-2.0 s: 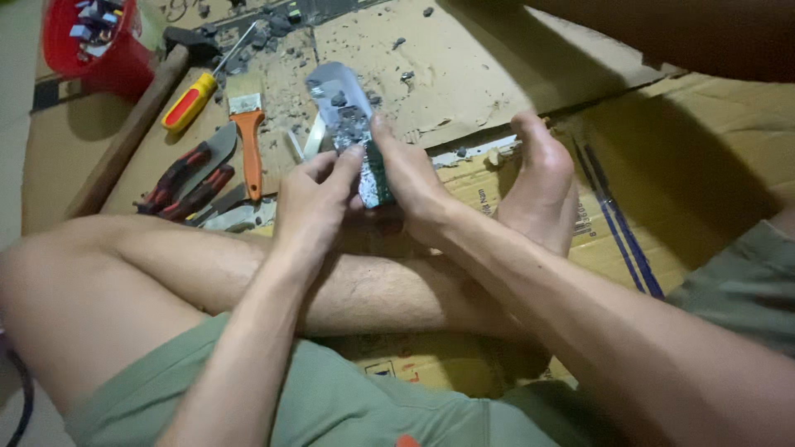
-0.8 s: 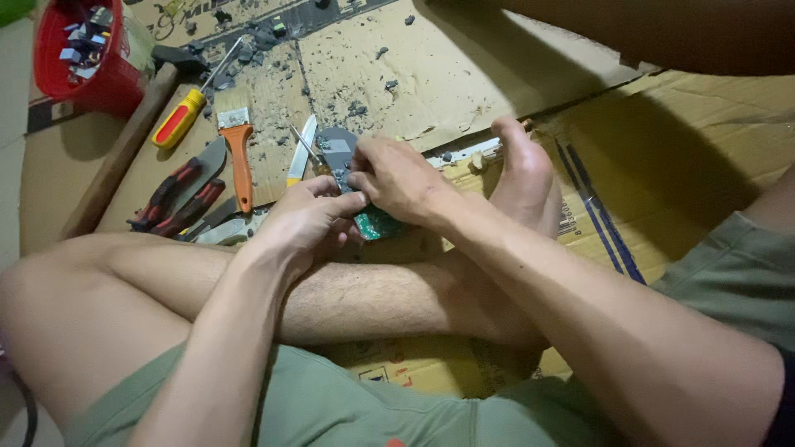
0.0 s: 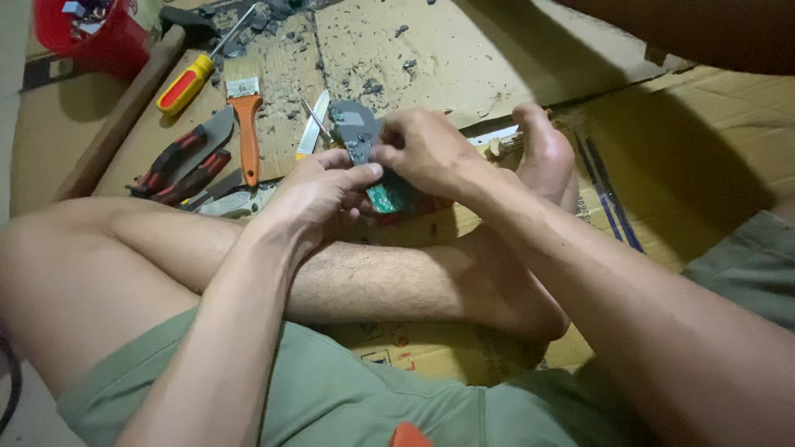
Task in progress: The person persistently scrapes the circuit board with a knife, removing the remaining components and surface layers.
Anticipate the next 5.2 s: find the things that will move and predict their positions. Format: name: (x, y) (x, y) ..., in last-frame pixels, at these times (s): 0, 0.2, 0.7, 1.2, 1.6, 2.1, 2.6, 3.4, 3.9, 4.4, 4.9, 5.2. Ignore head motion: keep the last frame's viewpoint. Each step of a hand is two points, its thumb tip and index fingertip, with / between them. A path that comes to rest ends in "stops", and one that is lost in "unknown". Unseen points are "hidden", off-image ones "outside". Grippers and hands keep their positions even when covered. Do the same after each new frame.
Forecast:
green circuit board with gray coating: (370, 156) (371, 133) (393, 139) (386, 142) (379, 134) (382, 143) (360, 47) (389, 145) (393, 133) (395, 133) (397, 135) (394, 140)
small amber-handled screwdriver: (319, 124) (319, 124) (313, 128) (331, 139) (329, 156) (319, 136) (299, 139) (373, 158) (370, 144) (371, 134) (369, 129) (359, 118)
left hand: (381, 172)/(374, 171) (376, 154)/(348, 138) (340, 150)/(337, 158) (332, 159)/(317, 142) (344, 179)/(331, 158) (336, 152)/(338, 139) (322, 139)/(334, 116) (371, 190)/(375, 169) (377, 184)/(373, 152) (372, 167)/(374, 144) (368, 140)/(373, 130) (363, 155)/(374, 138)
right hand: (373, 151)/(376, 152) (404, 107)/(429, 59) (392, 134)/(404, 132) (383, 144)/(386, 149) (392, 102)/(363, 141) (397, 128)/(372, 150) (382, 11)/(318, 52) (386, 153)/(388, 160) (389, 153)/(393, 157) (383, 154)/(386, 160) stops

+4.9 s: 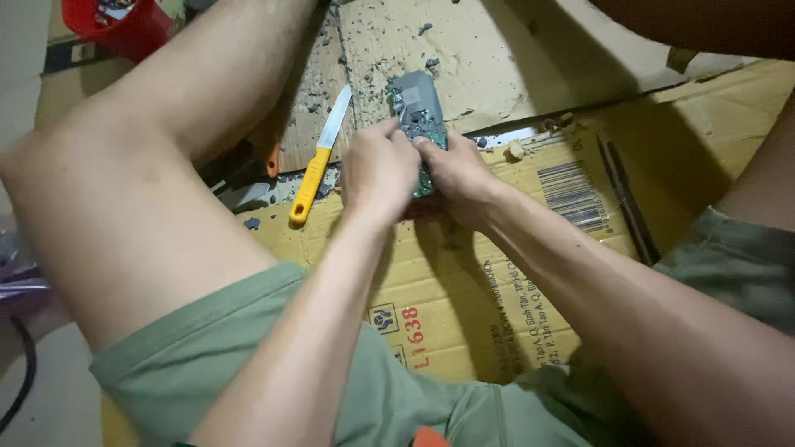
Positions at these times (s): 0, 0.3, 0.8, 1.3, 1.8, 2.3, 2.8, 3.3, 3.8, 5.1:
small amber-handled screwdriver: (400, 120) (390, 111) (407, 141) (416, 137) (411, 135) (410, 134) (414, 132) (405, 146) (407, 143) (399, 133)
left hand: (393, 133)/(396, 124) (388, 148)/(398, 131) (400, 169)/(408, 160) (409, 170)/(415, 157) (405, 165)/(410, 145) (406, 172)/(408, 145) (408, 170)/(413, 150) (393, 175)/(398, 150) (397, 162)/(398, 137) (395, 156)/(412, 159)
right hand: (403, 145)/(404, 151) (405, 143)/(410, 150) (425, 144)/(424, 151) (409, 141)/(414, 148) (415, 139)/(415, 141) (411, 140)/(414, 149) (407, 140)/(410, 146) (413, 137)/(412, 144) (416, 136)/(417, 140) (419, 140)/(416, 141)

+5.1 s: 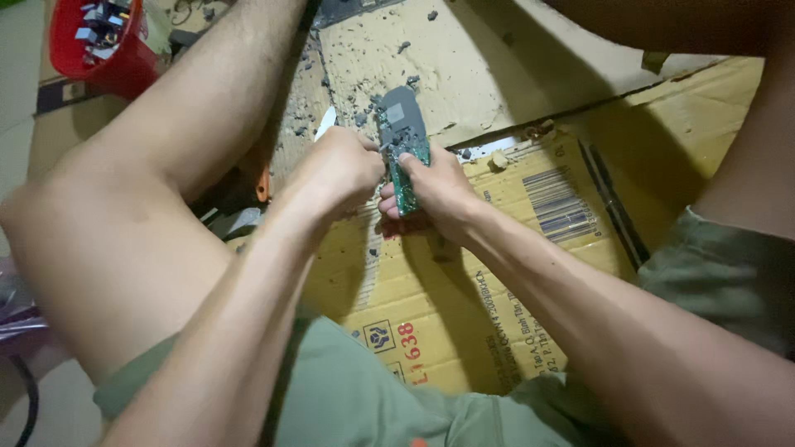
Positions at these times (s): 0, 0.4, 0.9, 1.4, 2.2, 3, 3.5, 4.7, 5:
green circuit board with gray coating: (404, 147) (407, 135) (407, 147) (408, 146) (414, 144) (413, 144) (408, 143) (412, 134) (417, 134)
small amber-handled screwdriver: (384, 150) (392, 148) (380, 152) (386, 154) (391, 145) (359, 144) (393, 152) (403, 129) (404, 126)
left hand: (381, 173)/(399, 174) (392, 175)/(398, 161) (376, 172)/(384, 152) (380, 175)/(389, 156) (384, 167)/(396, 148) (359, 157)/(360, 142) (394, 177)/(402, 158) (402, 154)/(403, 146) (404, 138)/(406, 130)

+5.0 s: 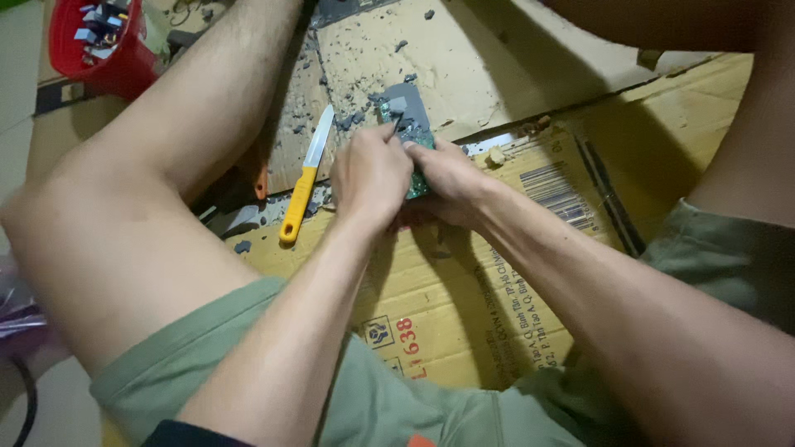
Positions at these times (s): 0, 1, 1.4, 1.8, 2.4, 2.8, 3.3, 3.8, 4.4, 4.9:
green circuit board with gray coating: (409, 134) (410, 131) (406, 152) (408, 145) (407, 144) (405, 133) (409, 128) stops
small amber-handled screwdriver: (396, 127) (395, 106) (384, 95) (372, 83) (335, 94) (415, 139) (410, 127) (419, 147) (413, 145) (416, 139)
left hand: (396, 139)/(398, 131) (392, 114)/(396, 112) (377, 109)/(373, 117) (393, 106)/(366, 97) (357, 119)/(349, 114) (409, 168)/(415, 155) (408, 156)/(411, 158) (423, 168)/(434, 185) (416, 163)/(423, 159) (413, 168)/(419, 158)
right hand: (393, 146)/(395, 152) (399, 148)/(408, 141) (401, 158)/(397, 165) (408, 146)/(406, 153) (409, 145)/(407, 152) (398, 146)/(397, 157) (408, 145)/(410, 160) (408, 149)/(399, 156) (402, 150)/(399, 160) (411, 153)/(406, 159)

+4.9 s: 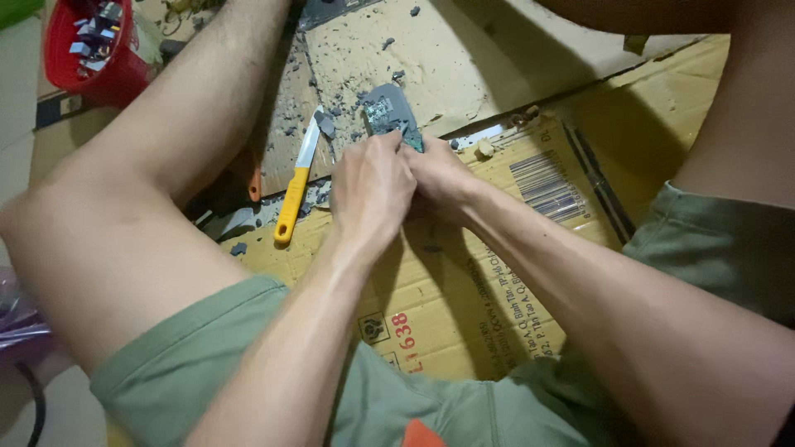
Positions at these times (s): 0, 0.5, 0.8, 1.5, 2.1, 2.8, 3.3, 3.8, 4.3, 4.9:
green circuit board with gray coating: (393, 124) (396, 122) (394, 119) (394, 123) (390, 122) (397, 121) (395, 121) (386, 145) (396, 145) (396, 157)
small amber-handled screwdriver: (401, 135) (403, 126) (399, 127) (392, 132) (393, 131) hidden hidden (341, 141) (361, 165) (371, 181)
left hand: (399, 163)/(406, 154) (406, 150)/(410, 140) (396, 150)/(396, 136) (402, 154)/(399, 153) (390, 145)/(394, 138) (401, 158)/(396, 151) (392, 146)/(390, 147) (335, 159)/(345, 165) (372, 184)/(377, 184) (372, 190)/(369, 185)
right hand: (399, 150)/(396, 157) (391, 143)/(389, 157) (391, 146)/(388, 154) (389, 141)/(387, 146) (392, 150)/(391, 159) (390, 152)/(388, 155) (391, 144)/(393, 149) (391, 137)/(408, 154) (383, 121)/(404, 125) (376, 113)/(409, 132)

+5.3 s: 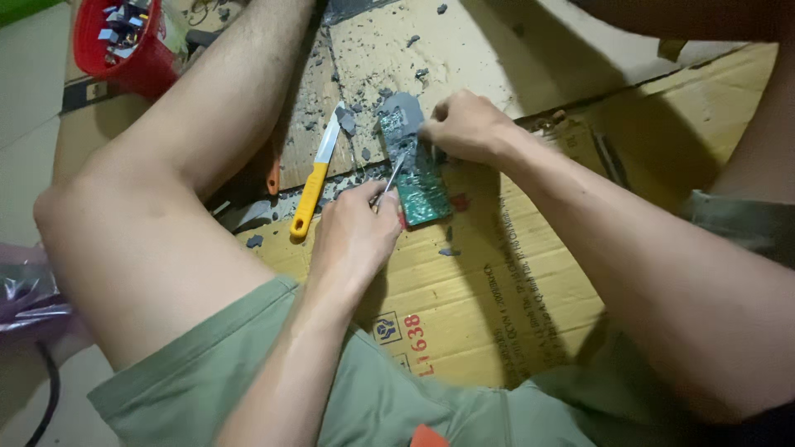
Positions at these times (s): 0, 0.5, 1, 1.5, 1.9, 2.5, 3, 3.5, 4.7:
green circuit board with gray coating: (414, 159) (412, 152) (409, 144) (412, 143) (411, 153) (407, 150) (426, 116) (423, 117) (384, 132)
small amber-handled screwdriver: (389, 183) (410, 178) (413, 165) (414, 166) (402, 173) (371, 166) (358, 144) (366, 124) (370, 145)
left hand: (388, 196)/(391, 187) (402, 206)/(408, 183) (409, 205)/(408, 176) (420, 208)/(407, 175) (380, 195)/(390, 186) (366, 180)/(368, 175) (359, 162)/(368, 159) (364, 137)/(373, 131) (364, 156)/(368, 150)
right hand: (423, 129)/(428, 138) (419, 208)/(444, 180) (418, 208)/(425, 184) (421, 210)/(426, 184) (417, 205)/(420, 160) (420, 130)/(438, 127) (425, 142)/(433, 152) (443, 143)/(454, 99) (409, 152)/(404, 104)

